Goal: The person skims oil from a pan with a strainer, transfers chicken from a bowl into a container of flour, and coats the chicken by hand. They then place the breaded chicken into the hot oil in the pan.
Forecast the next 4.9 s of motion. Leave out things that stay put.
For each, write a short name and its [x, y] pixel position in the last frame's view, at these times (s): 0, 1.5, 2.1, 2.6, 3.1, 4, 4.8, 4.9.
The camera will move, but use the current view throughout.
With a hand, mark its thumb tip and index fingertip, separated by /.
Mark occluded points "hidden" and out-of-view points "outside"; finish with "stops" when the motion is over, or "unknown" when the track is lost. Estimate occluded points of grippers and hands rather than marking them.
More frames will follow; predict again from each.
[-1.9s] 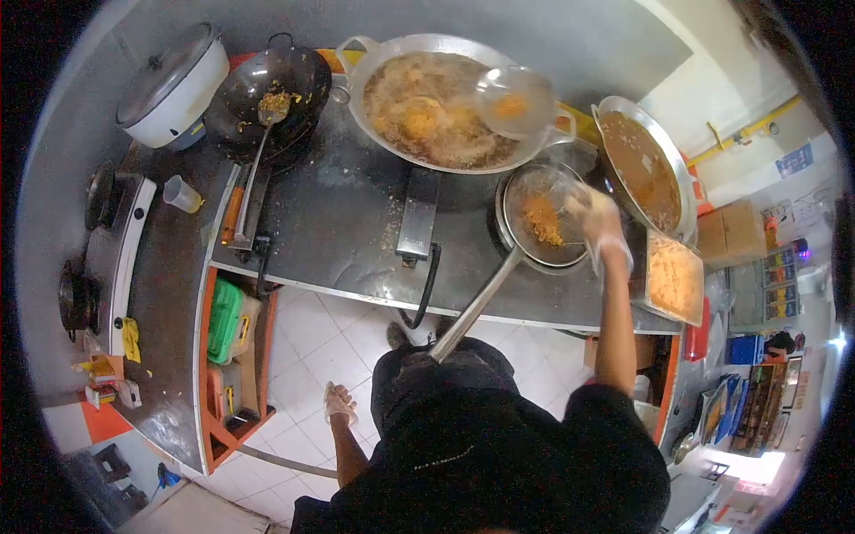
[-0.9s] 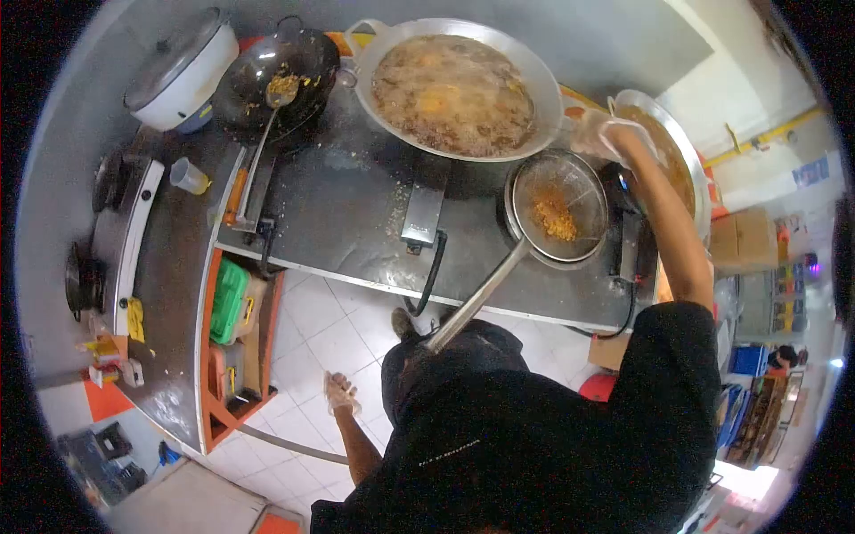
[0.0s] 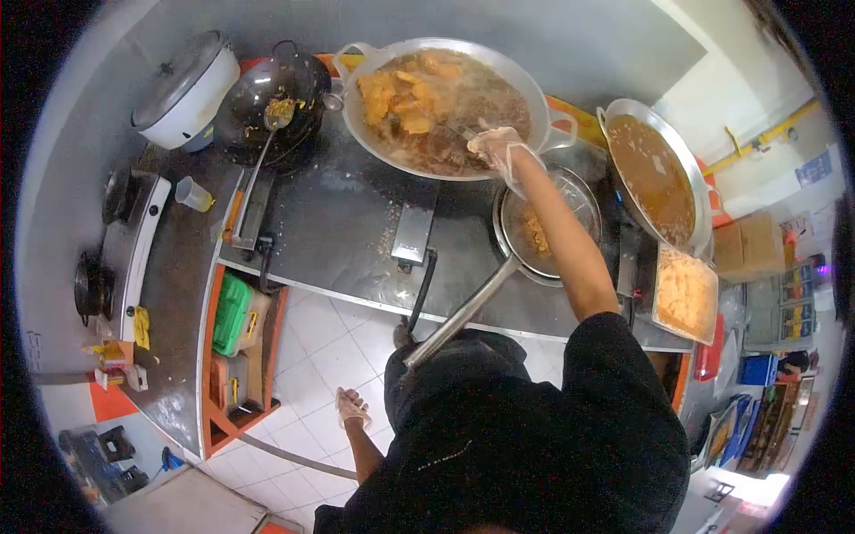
round wire mesh skimmer: [407, 107] [473, 95] [490, 124] [564, 183] [443, 104] [461, 104] [453, 109] [465, 112]
left hand: [337, 389]/[348, 395] [331, 391]/[342, 398] [321, 369]/[329, 377] [320, 354]/[329, 364] [324, 364]/[332, 371] [345, 387]/[356, 393] [333, 394]/[343, 400] [331, 395]/[341, 402]
right hand: [475, 149]/[476, 148] [528, 153]/[533, 152] [551, 221]/[556, 209] [626, 312]/[635, 289] [524, 200]/[532, 191] [537, 133]/[543, 137] [518, 152]/[516, 153] [533, 160]/[532, 161]

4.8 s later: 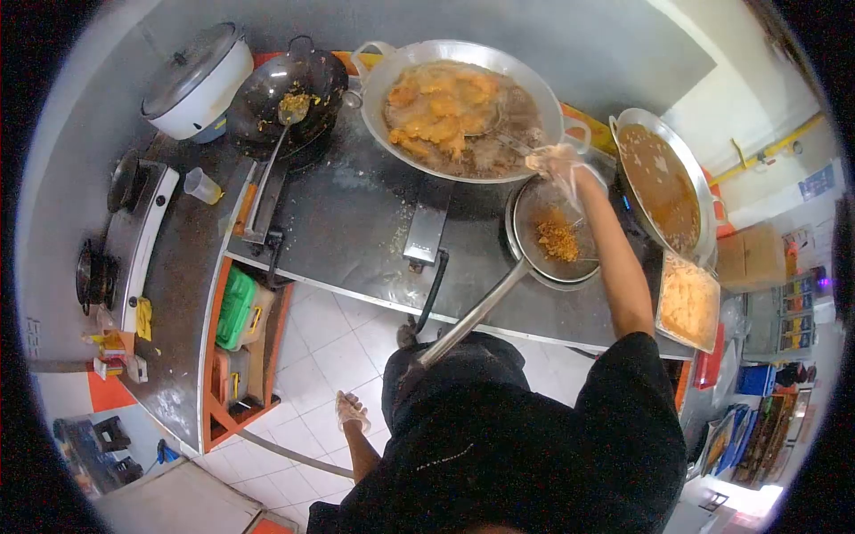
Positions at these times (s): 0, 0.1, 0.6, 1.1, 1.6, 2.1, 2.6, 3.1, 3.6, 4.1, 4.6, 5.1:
round wire mesh skimmer: [470, 112] [482, 116] [470, 106] [489, 105] [595, 190] [589, 235] [611, 246] stops
flour-coated chicken pieces: hidden hidden hidden hidden hidden hidden [704, 311] [678, 303] [686, 295] [669, 304] [685, 308] [691, 303]
left hand: [338, 392]/[349, 398] [336, 393]/[346, 400] [324, 386]/[334, 394] [331, 393]/[339, 401] [349, 372]/[357, 381] [483, 364]/[480, 370] [677, 352]/[680, 336] [666, 272]/[655, 257] [667, 296]/[663, 285] [656, 301]/[651, 290] [668, 307]/[663, 301] [671, 316]/[668, 299]
right hand: [535, 157]/[532, 159] [549, 166]/[547, 167] [550, 167]/[547, 158] [538, 174]/[541, 174] [624, 299]/[629, 303] [610, 311]/[608, 306] [699, 328]/[695, 325] [693, 308]/[692, 310] [693, 304]/[683, 290] [671, 299]/[664, 301] [694, 313]/[684, 308] [698, 302]/[691, 300]

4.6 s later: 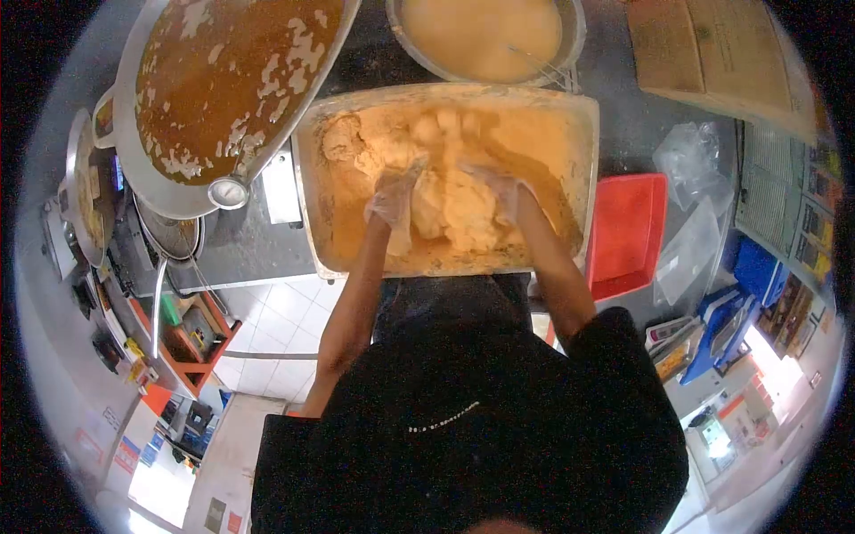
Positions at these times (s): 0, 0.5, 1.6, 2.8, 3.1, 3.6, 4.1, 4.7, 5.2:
flour-coated chicken pieces: [441, 187] [427, 186] [390, 182] [443, 176] [446, 181] [426, 180] [425, 198] [437, 196] [415, 182]
left hand: [406, 187]/[407, 170] [373, 225]/[369, 188] [366, 184]/[354, 162] [390, 228]/[395, 195] [421, 220]/[415, 192] [367, 142]/[360, 123] [381, 170]/[384, 151] [415, 187]/[427, 177] [366, 218]/[361, 194]
right hand: [479, 190]/[477, 170] [471, 171]/[483, 156] [400, 182]/[403, 144] [515, 182]/[525, 164] [462, 194]/[471, 173] [442, 132]/[454, 121] [447, 168]/[460, 157] [464, 179]/[451, 172] [483, 172]/[485, 158]

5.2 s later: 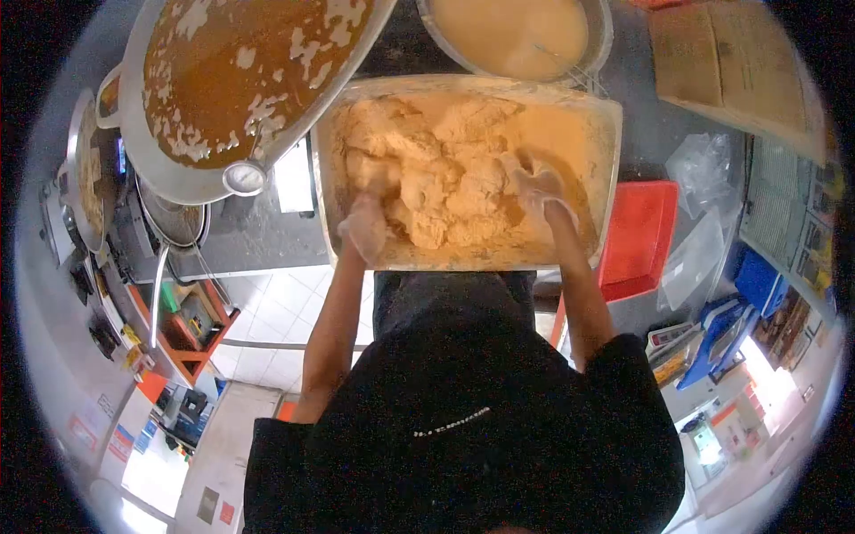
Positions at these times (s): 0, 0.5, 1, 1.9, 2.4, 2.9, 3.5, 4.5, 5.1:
flour-coated chicken pieces: [438, 176] [437, 176] [431, 182] [457, 183] [477, 184] [489, 180] [455, 172] [447, 179] [472, 177]
left hand: [383, 210]/[379, 185] [391, 196]/[387, 172] [388, 165]/[383, 143] [428, 204]/[421, 177] [457, 183]/[454, 156] [472, 172]/[468, 161] [380, 182]/[366, 161] [408, 210]/[402, 187] [395, 205]/[383, 186]
right hand: [508, 170]/[509, 156] [505, 197]/[514, 156] [437, 170]/[434, 143] [479, 162]/[487, 165] [515, 177]/[507, 168] [506, 180]/[511, 177] [482, 123]/[476, 114] [504, 145]/[517, 148] [545, 156]/[558, 141]

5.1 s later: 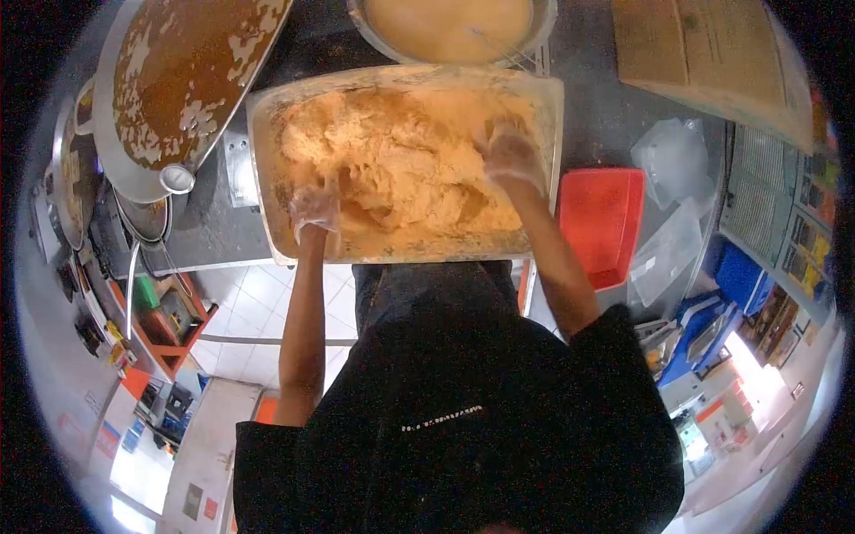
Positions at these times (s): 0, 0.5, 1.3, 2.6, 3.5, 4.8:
flour-coated chicken pieces: [407, 167] [430, 194] [388, 156] [384, 169] [385, 169] [411, 160]
left hand: [335, 198]/[324, 180] [410, 180]/[416, 173] [314, 138]/[320, 120] [334, 163]/[324, 138] [312, 151]/[299, 137] [388, 171]/[372, 143]
right hand: [482, 142]/[500, 127] [439, 174]/[445, 173] [399, 107]/[411, 100] [427, 147]/[436, 138] [412, 119]/[403, 108] [427, 201]/[439, 187]

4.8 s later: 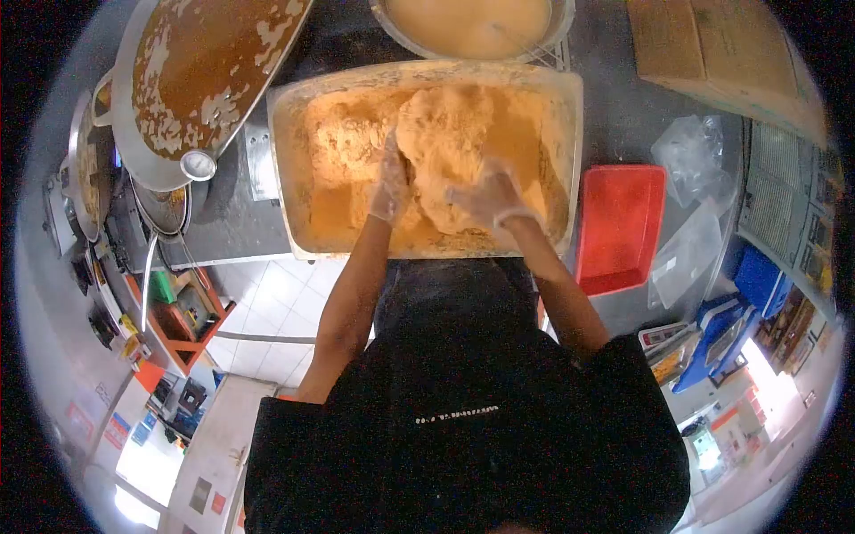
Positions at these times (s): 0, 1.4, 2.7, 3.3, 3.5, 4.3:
flour-coated chicken pieces: [434, 154] [364, 175] [425, 166] [420, 159] [408, 167] [372, 175]
left hand: [411, 165]/[395, 137] [333, 201]/[326, 182] [401, 167]/[390, 142] [392, 166]/[397, 146] [355, 183]/[351, 163] [354, 192]/[346, 172]
right hand: [451, 194]/[463, 181] [394, 173]/[395, 129] [437, 147]/[445, 137] [445, 169]/[458, 161] [469, 153]/[479, 132] [365, 148]/[385, 140]

